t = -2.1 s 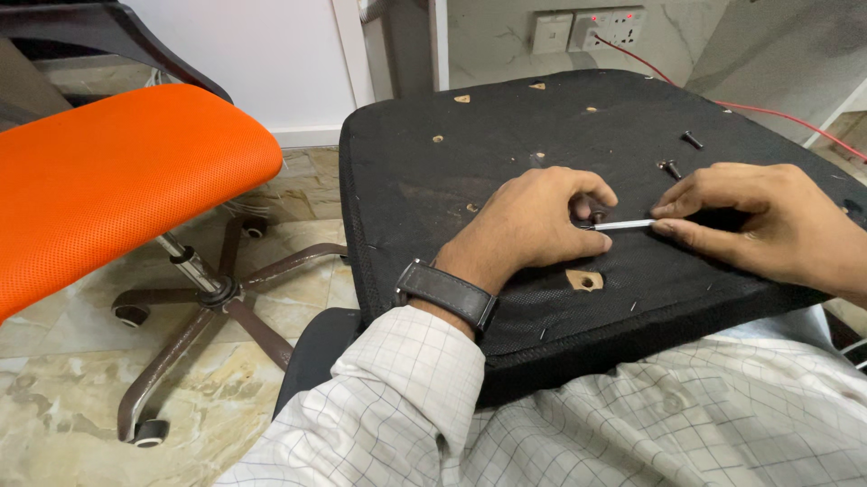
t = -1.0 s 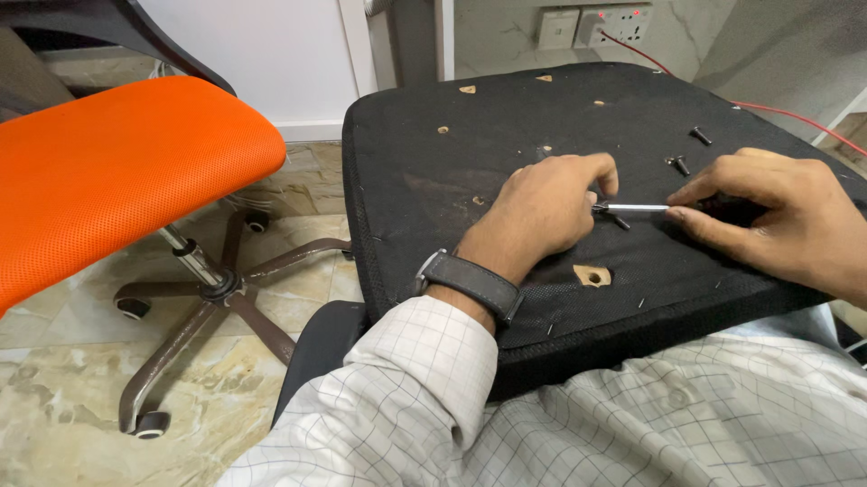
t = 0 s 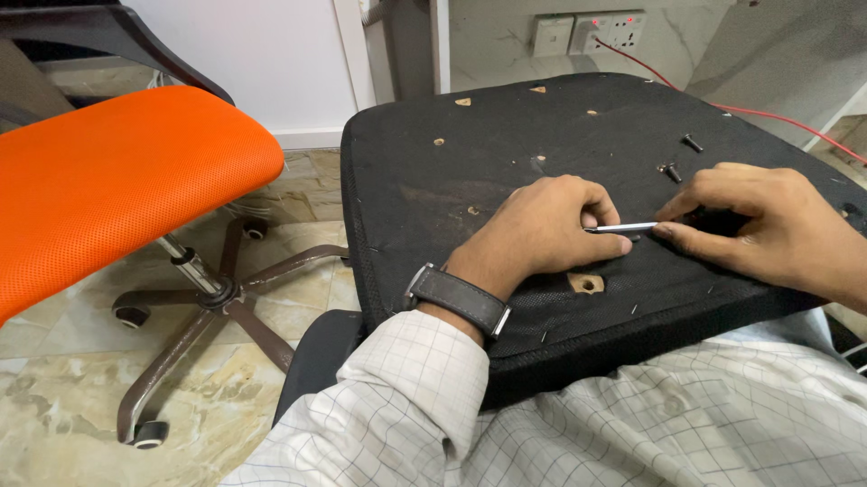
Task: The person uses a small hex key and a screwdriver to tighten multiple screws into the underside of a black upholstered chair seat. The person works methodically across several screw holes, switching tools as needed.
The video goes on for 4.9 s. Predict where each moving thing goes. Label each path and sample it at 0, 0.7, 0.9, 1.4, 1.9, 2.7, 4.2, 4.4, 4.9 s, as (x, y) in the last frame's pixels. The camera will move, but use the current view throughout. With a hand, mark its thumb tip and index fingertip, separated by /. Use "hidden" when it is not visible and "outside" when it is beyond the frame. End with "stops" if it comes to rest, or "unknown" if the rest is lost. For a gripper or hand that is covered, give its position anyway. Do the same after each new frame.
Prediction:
screwdriver with silver shaft and dark red handle: (656, 225) (660, 207) (662, 211) (664, 226) (661, 227) (655, 221) (659, 226) (655, 220) (660, 229)
black screw: (623, 234) (616, 226) (620, 226) (626, 222) hidden hidden (604, 221) stops
left hand: (621, 251)/(608, 234) (604, 234)/(590, 217) (623, 224)/(605, 207) (662, 253)/(638, 230) (651, 250)/(624, 239) (631, 255)/(615, 227) stops
right hand: (665, 238)/(668, 221) (670, 221)/(682, 208) (670, 224)/(678, 211) (675, 242)/(672, 223) (672, 243)/(667, 224) (666, 237)/(674, 223) (670, 240)/(678, 227) (670, 234)/(686, 221) (673, 244)/(674, 226)

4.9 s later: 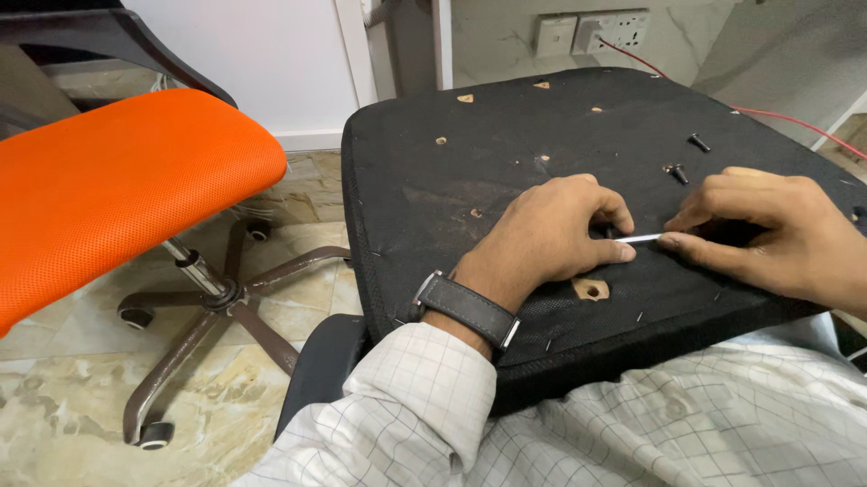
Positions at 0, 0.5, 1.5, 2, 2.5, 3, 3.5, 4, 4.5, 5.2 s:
left hand: (630, 257)/(622, 232) (630, 255)/(623, 232) (629, 250)/(619, 232) (637, 260)/(620, 229) (634, 262)/(618, 231) (629, 258)/(613, 230) (627, 254)/(617, 229) (623, 252)/(614, 228) (616, 240)/(616, 225) (637, 272)/(629, 247)
right hand: (674, 251)/(675, 232) (676, 242)/(681, 229) (670, 245)/(677, 233) (672, 253)/(676, 237) (671, 256)/(672, 241) (680, 239)/(664, 221) (678, 248)/(656, 233) (674, 244)/(660, 225) (679, 242)/(658, 225) (677, 249)/(662, 234)

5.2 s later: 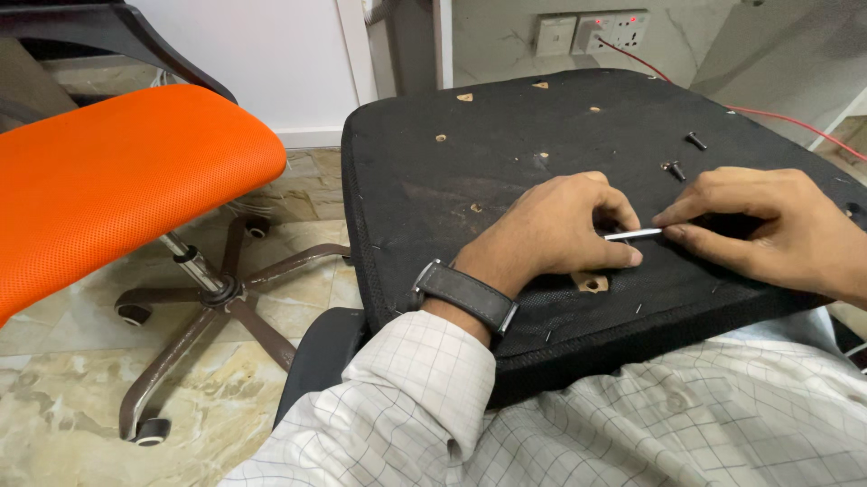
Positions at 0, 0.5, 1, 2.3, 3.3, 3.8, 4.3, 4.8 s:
screwdriver with silver shaft and dark red handle: (661, 230) (673, 225) (673, 201) (736, 123) (650, 235) stops
black screw: (611, 227) (610, 216) (715, 170) stops
black screw: hidden hidden (518, 206) (582, 246) (602, 250) (592, 247) (583, 244) (583, 242)
left hand: (635, 265)/(627, 240) (640, 239)/(630, 221) (536, 230)/(537, 201) (591, 277)/(585, 244) (602, 281)/(610, 250) (615, 272)/(612, 253) (599, 275)/(600, 251) (601, 259)/(607, 242)
right hand: (675, 242)/(660, 228) (670, 243)/(664, 224) (653, 221)/(662, 202) (692, 140)/(731, 115) (665, 253)/(650, 231) (671, 258)/(659, 242) (659, 254)/(661, 241) (667, 253)/(671, 242)

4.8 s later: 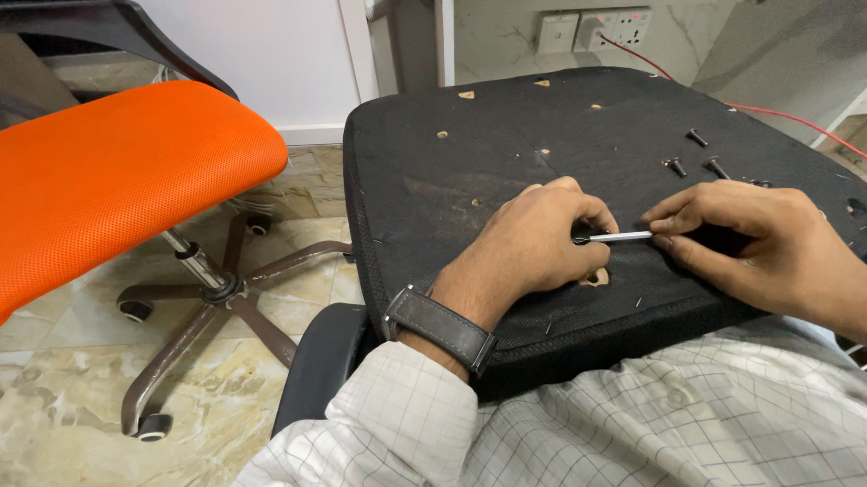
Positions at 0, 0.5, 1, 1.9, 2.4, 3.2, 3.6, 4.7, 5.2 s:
right hand: (666, 249)/(670, 238) (665, 251)/(671, 246) (685, 244)/(690, 228) (669, 250)/(666, 234) (671, 241)/(660, 225) stops

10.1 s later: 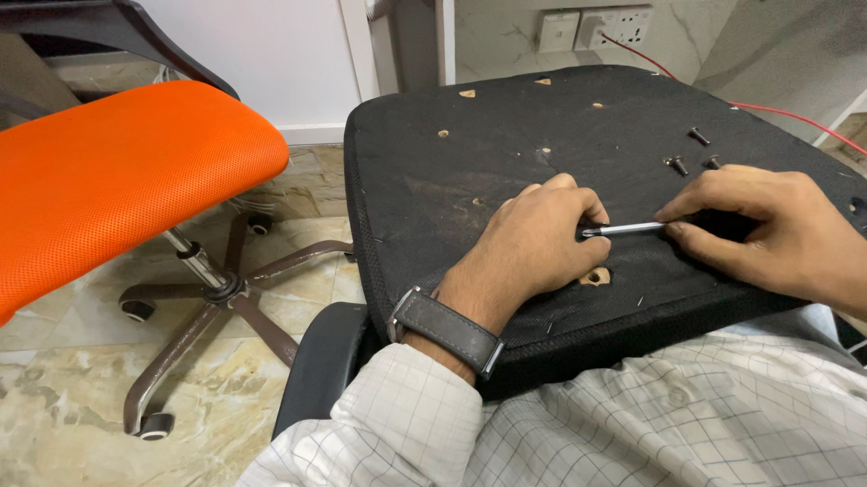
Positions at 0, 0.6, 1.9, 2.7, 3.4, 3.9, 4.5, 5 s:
screwdriver with silver shaft and dark red handle: (657, 226) (657, 227) (660, 226) (701, 200) (768, 129) (733, 146) (702, 189) (713, 193)
black screw: (587, 231) (589, 231) (593, 232) (610, 228) (599, 196) (592, 177) (602, 202) (609, 200)
left hand: (601, 248)/(598, 229) (602, 248)/(599, 232) (602, 250)/(598, 226) (618, 246)/(608, 218) (624, 208)/(608, 203) (606, 183)/(597, 179) (607, 210)/(600, 205) (599, 200)/(610, 194)
right hand: (671, 237)/(668, 221) (667, 238)/(666, 225) (673, 238)/(665, 223) (702, 222)/(711, 212) (724, 152)/(727, 152) (695, 176)/(690, 174) (680, 215)/(673, 209) (691, 217)/(685, 213)

